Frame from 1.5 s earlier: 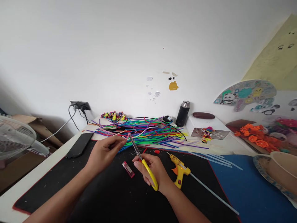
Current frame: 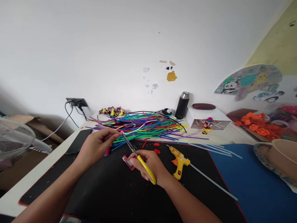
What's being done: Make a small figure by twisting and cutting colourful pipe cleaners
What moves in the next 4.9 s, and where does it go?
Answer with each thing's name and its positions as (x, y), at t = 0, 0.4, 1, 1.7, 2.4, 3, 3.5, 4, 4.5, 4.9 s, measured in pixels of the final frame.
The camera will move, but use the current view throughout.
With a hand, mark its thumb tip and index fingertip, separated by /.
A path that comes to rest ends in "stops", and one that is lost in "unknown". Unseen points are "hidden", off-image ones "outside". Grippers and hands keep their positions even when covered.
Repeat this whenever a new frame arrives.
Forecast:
short pink pipe cleaner: (121, 133) (120, 134) (120, 136) (119, 135) (126, 134) (127, 135) (113, 124) (100, 114) (128, 128) (136, 130)
left hand: (119, 135)/(118, 136) (120, 133)/(119, 137) (124, 138)/(119, 139) (122, 136)/(117, 142) (129, 135)/(120, 140) (131, 135)/(121, 139) (126, 137)/(117, 137) (104, 114)/(95, 117) (132, 128)/(128, 132) (137, 130)/(137, 131)
right hand: (127, 161)/(129, 162) (127, 162)/(128, 162) (128, 166)/(126, 166) (127, 162)/(128, 161) (141, 158)/(139, 152) (140, 158)/(140, 152) (138, 159)/(137, 150) (140, 157)/(140, 152) (143, 159)/(141, 152) (141, 159)/(138, 152)

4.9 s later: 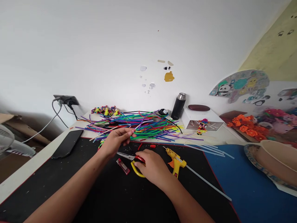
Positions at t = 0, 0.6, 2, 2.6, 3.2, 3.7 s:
short pink pipe cleaner: (132, 131) (139, 144) (140, 147) (140, 148) (136, 152) (137, 152)
left hand: (134, 132)/(134, 132) (140, 143)/(137, 143) (143, 147)/(139, 155) (144, 150)/(139, 157) (140, 149)/(136, 156) (142, 149)/(137, 156)
right hand: (137, 162)/(134, 154) (143, 146)/(141, 143) (143, 147)/(141, 146) (143, 148)/(141, 149) stops

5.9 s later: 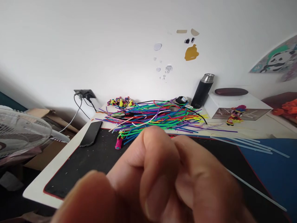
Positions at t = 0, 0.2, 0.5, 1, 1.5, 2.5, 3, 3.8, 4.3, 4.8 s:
short pink pipe cleaner: hidden hidden (157, 142) (159, 142) (159, 143) (160, 139) (144, 120) (140, 120) (137, 115) (152, 126)
red lighter: (145, 160) (145, 160) (145, 160) (145, 160) (145, 160) (145, 160) (145, 160) (134, 159) (150, 140) (164, 132)

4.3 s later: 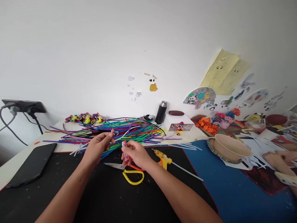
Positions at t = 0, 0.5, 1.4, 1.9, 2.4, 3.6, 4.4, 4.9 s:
short pink pipe cleaner: (112, 132) (126, 141) (127, 141) (125, 146) (127, 147) (128, 148) (126, 144) (125, 144)
red lighter: (126, 152) (137, 144) (138, 149) (134, 149) hidden hidden hidden hidden
left hand: (114, 134)/(113, 140) (130, 142)/(126, 149) (130, 143)/(128, 146) (128, 144)/(125, 145) (128, 147)/(125, 146) (129, 148)/(125, 148) (125, 145)/(123, 146) (123, 143)/(124, 145)
right hand: (119, 149)/(123, 151) (134, 142)/(136, 144) (134, 141)/(135, 148) (132, 142)/(132, 150) unknown

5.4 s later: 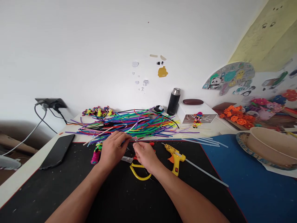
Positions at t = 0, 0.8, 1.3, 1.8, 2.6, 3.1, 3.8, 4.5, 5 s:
left hand: (130, 137)/(131, 139) (130, 138)/(132, 140) (135, 140)/(134, 142) (134, 140)/(133, 143) (137, 142)/(134, 143) (136, 142)/(134, 143) (133, 142)/(132, 144) (127, 138)/(128, 141) (127, 138)/(129, 141)

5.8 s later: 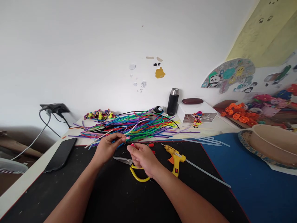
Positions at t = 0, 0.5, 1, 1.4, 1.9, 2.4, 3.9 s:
short pink pipe cleaner: (127, 138) (126, 145) (130, 147) (131, 147) (132, 149) (127, 147) (134, 144)
left hand: (127, 139)/(126, 140) (131, 141)/(130, 144) (134, 145)/(133, 148) (134, 146)/(132, 151) (134, 148)/(133, 151) (130, 144)/(131, 147) (136, 145)/(134, 148)
right hand: (127, 144)/(135, 153) (137, 138)/(140, 142) (135, 141)/(136, 141) (135, 143)/(134, 143) (135, 142)/(136, 145) (135, 140)/(135, 139) unknown

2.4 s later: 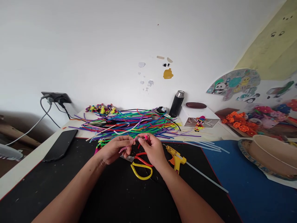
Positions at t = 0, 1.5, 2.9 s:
short pink pipe cleaner: (131, 144) (138, 142) (138, 140)
left hand: (135, 142)/(134, 145) (141, 143)/(138, 146) (137, 140)/(136, 144)

